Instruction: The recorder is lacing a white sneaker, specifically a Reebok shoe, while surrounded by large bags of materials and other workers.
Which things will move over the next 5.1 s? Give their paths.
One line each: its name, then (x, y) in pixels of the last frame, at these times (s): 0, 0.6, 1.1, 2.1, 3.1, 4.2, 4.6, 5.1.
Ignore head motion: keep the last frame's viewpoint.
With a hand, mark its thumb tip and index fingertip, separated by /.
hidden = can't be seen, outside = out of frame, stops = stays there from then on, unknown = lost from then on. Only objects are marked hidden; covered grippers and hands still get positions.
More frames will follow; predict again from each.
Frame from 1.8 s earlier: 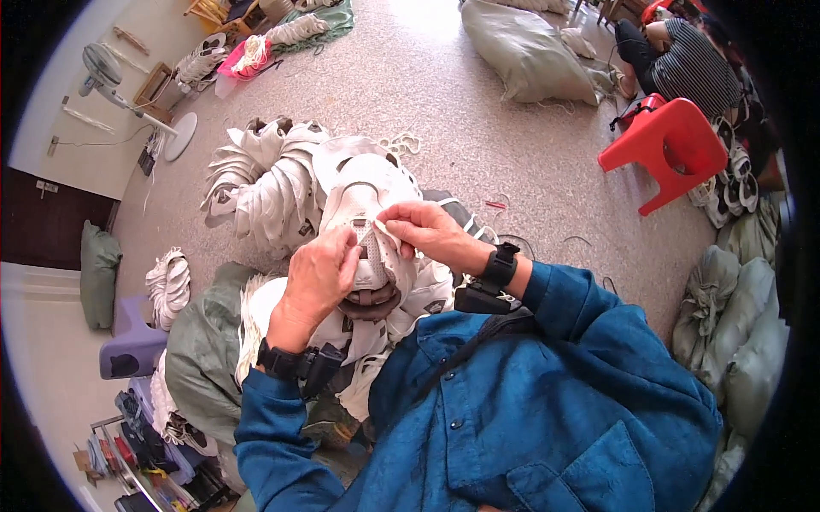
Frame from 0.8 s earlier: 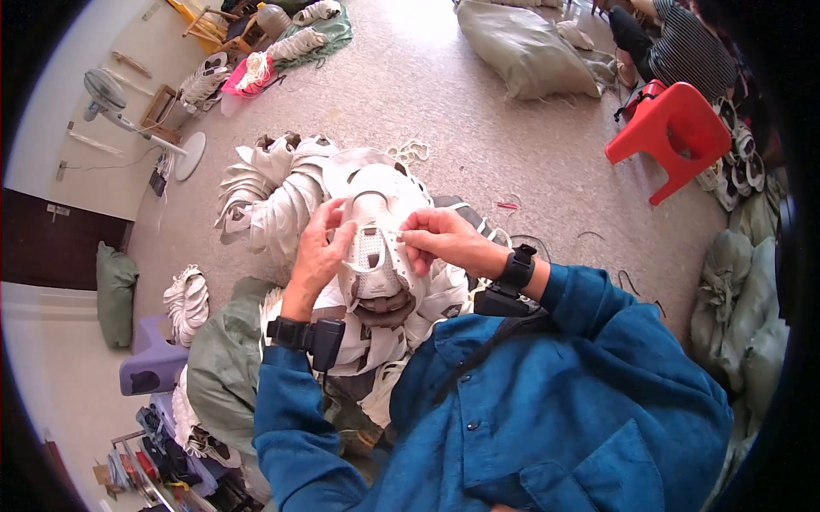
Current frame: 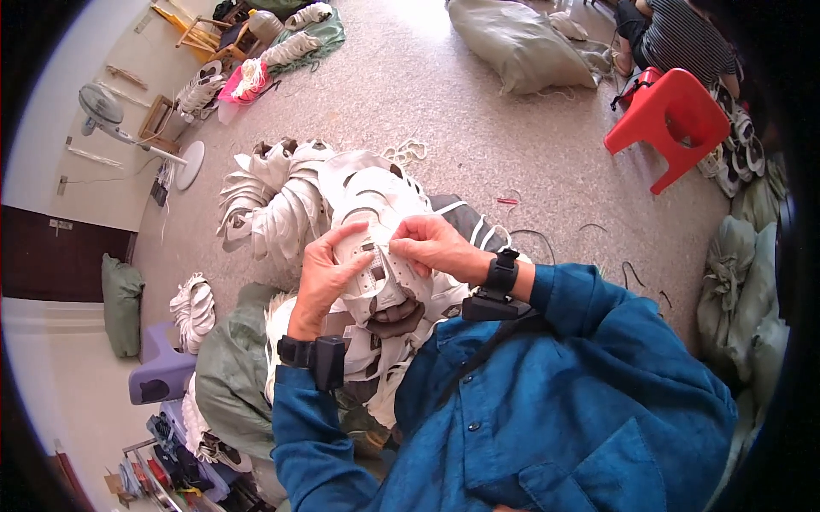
white shoelace: (383, 256) (385, 257) (384, 254) (379, 249) (374, 236) (328, 237) (304, 262) (355, 196)
left hand: (373, 256)/(369, 227) (371, 251)/(367, 226) (372, 249)/(365, 226) (369, 248)/(364, 227) (356, 233)/(365, 217) (349, 258)/(348, 249) (186, 369)/(212, 358) (354, 262)/(365, 259)
right hand: (392, 244)/(393, 251) (389, 248)/(392, 253) (389, 248)/(392, 255) (389, 243)/(388, 239) (384, 238)/(385, 233) (309, 244)/(307, 236) (366, 238)/(360, 231) (340, 149)/(330, 143)

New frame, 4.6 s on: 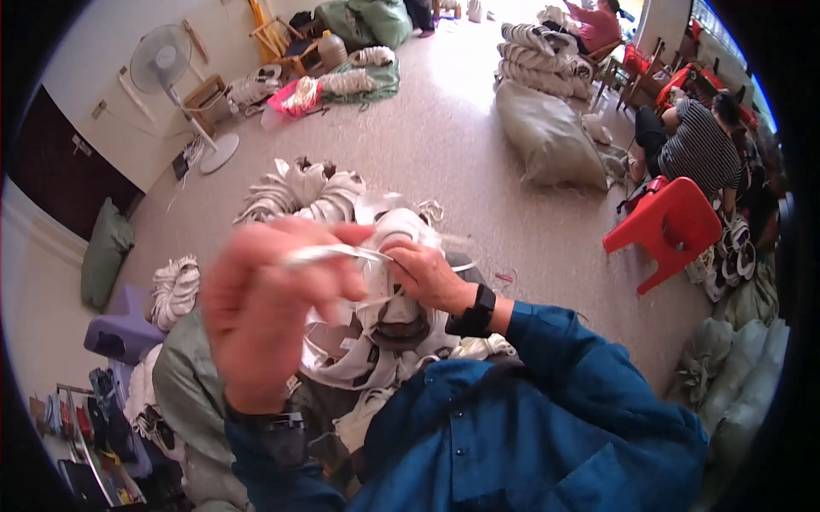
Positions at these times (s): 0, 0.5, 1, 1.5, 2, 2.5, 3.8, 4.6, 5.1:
white shoelace: (359, 256) (399, 226) (417, 236) (420, 262) (403, 267) (395, 267) (383, 273) (387, 313) (415, 313)
left hand: (295, 268)/(326, 266) (377, 283)/(385, 285) (336, 279)/(339, 282) (372, 257)/(376, 258) (378, 264)/(378, 262) (378, 291)/(370, 256) (373, 276)/(370, 278) (390, 279)/(382, 274) (395, 298)/(390, 287)
right hand: (393, 265)/(388, 259) (404, 183)/(397, 176) (511, 179)/(495, 186) (495, 252)/(486, 245) (438, 270)/(422, 257) (403, 312)/(395, 294) (387, 293)/(388, 281) (401, 369)/(410, 360) (452, 326)/(447, 337)

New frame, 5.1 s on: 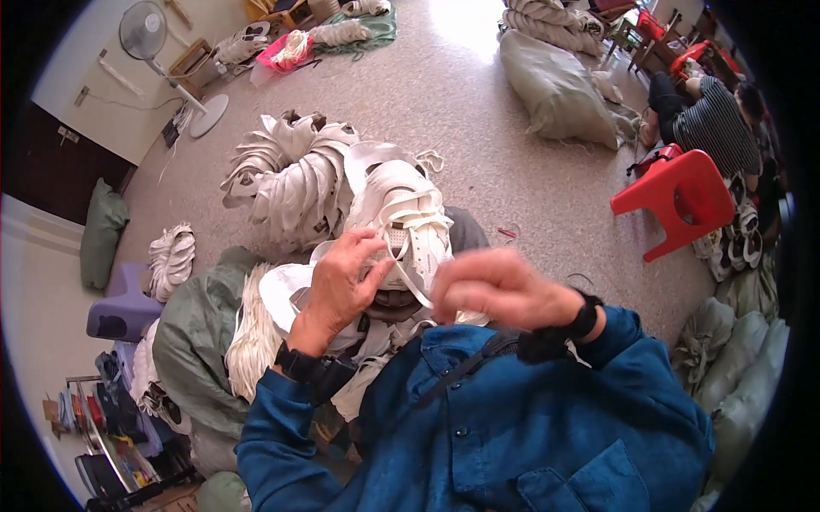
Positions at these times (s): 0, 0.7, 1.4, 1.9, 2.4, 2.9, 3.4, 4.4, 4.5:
white sneaker upper: (398, 243) (389, 237) stops
white shoelace: (407, 279) (346, 282) (321, 318) (346, 299) (355, 334) (387, 317) (414, 271) (416, 237) (417, 237)
left hand: (387, 259)/(381, 246) (348, 301)/(344, 293) (310, 323)/(308, 303) (330, 287)/(328, 272) (408, 245)/(362, 217) (417, 270)/(383, 237) (425, 303)/(424, 297) (424, 279)/(423, 269) (424, 279)/(423, 269)
right hand: (449, 300)/(442, 311) (357, 286)/(353, 279) (338, 319)/(325, 308) (371, 307)/(360, 298) (321, 485)/(319, 471) (332, 467)/(321, 460) (436, 216)/(435, 222) (426, 205)/(441, 208) (429, 212)/(445, 218)

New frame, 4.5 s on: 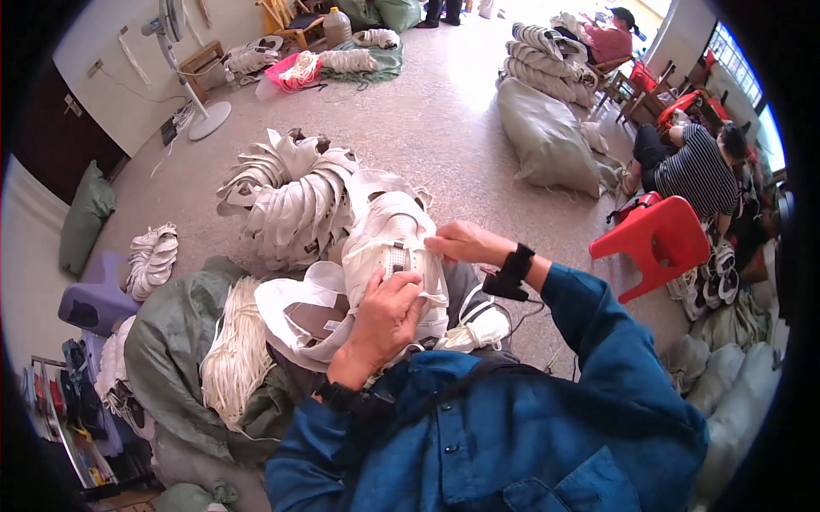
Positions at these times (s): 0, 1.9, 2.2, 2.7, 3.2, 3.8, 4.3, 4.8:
white shoelace: (416, 262) (402, 355) (398, 334) (389, 284) (385, 282) (384, 279) (386, 285) (370, 318)
left hand: (422, 301)/(422, 292) (392, 445)/(395, 475) (388, 414)/(411, 417) (373, 274)/(373, 269) (369, 277)/(370, 270) (368, 274)/(369, 268) (368, 279)/(370, 272) (336, 295)/(358, 296)
right hand: (428, 241)/(441, 249) (403, 225)/(410, 217) (447, 227)/(450, 224) (444, 277)/(458, 244) (442, 277)/(455, 246) (442, 274)/(455, 244) (443, 273)/(458, 242) (462, 248)/(464, 240)

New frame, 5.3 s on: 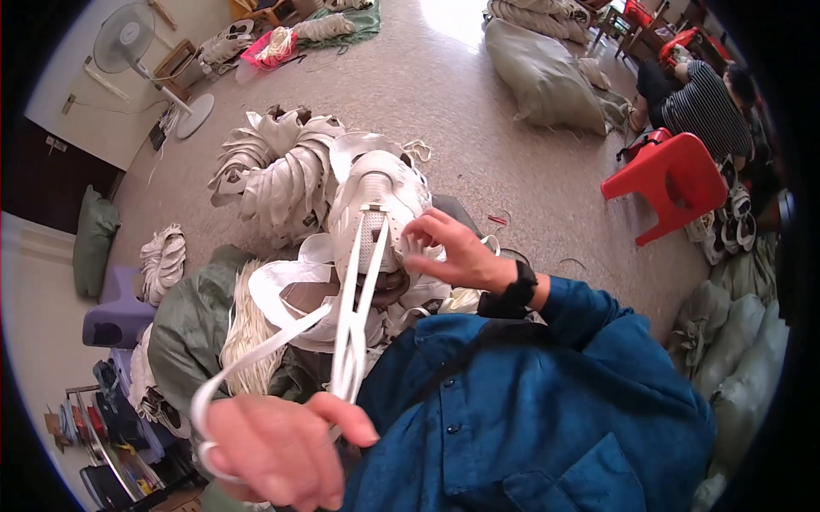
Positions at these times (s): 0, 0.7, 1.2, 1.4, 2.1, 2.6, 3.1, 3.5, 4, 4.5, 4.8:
white shoelace: (350, 326) (362, 299) (326, 266) (344, 262) (416, 348) (371, 271) (392, 223) (432, 216) (456, 218) (445, 228) (401, 228)
left hand: (204, 439)/(271, 484) (274, 487)/outside (185, 197)/(232, 207) (293, 247)/(287, 259) outside/(465, 511) (323, 294)/(322, 273) (381, 258)/(379, 245) (311, 220)/(318, 207) (288, 263)/(285, 247) (407, 252)/(392, 240) (414, 253)/(401, 239)
right hand: (411, 263)/(408, 237) (401, 241)/(383, 213) (396, 263)/(389, 255) (399, 271)/(395, 261) (374, 250)/(391, 243) (417, 222)/(400, 222) (409, 228)/(402, 218) (519, 218)/(516, 233) (626, 221)/(623, 227) (490, 220)/(481, 219) (418, 229)/(417, 238)

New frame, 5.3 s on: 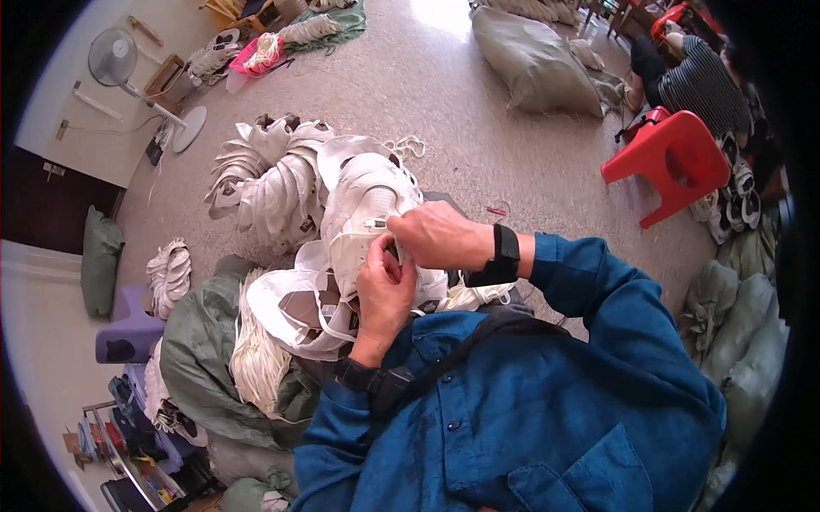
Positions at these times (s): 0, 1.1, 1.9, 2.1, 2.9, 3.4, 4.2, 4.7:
white shoelace: (382, 234) (376, 238) (381, 231) (386, 235) (366, 298) (377, 229) (377, 255) (342, 254)
left hand: (412, 258)/(395, 238) (380, 251)/(385, 255) (373, 253)/(371, 237) (370, 247)/(369, 237) (332, 354)/(326, 337) (379, 260)/(372, 248) (361, 250)/(359, 232) (318, 275)/(324, 249)
right hand: (407, 238)/(411, 232) (393, 245)/(401, 237) (392, 230)/(397, 226) (399, 245)/(407, 244) (400, 246)/(399, 225) (387, 223)/(384, 229) (392, 233)/(382, 223) (358, 257)/(344, 232)

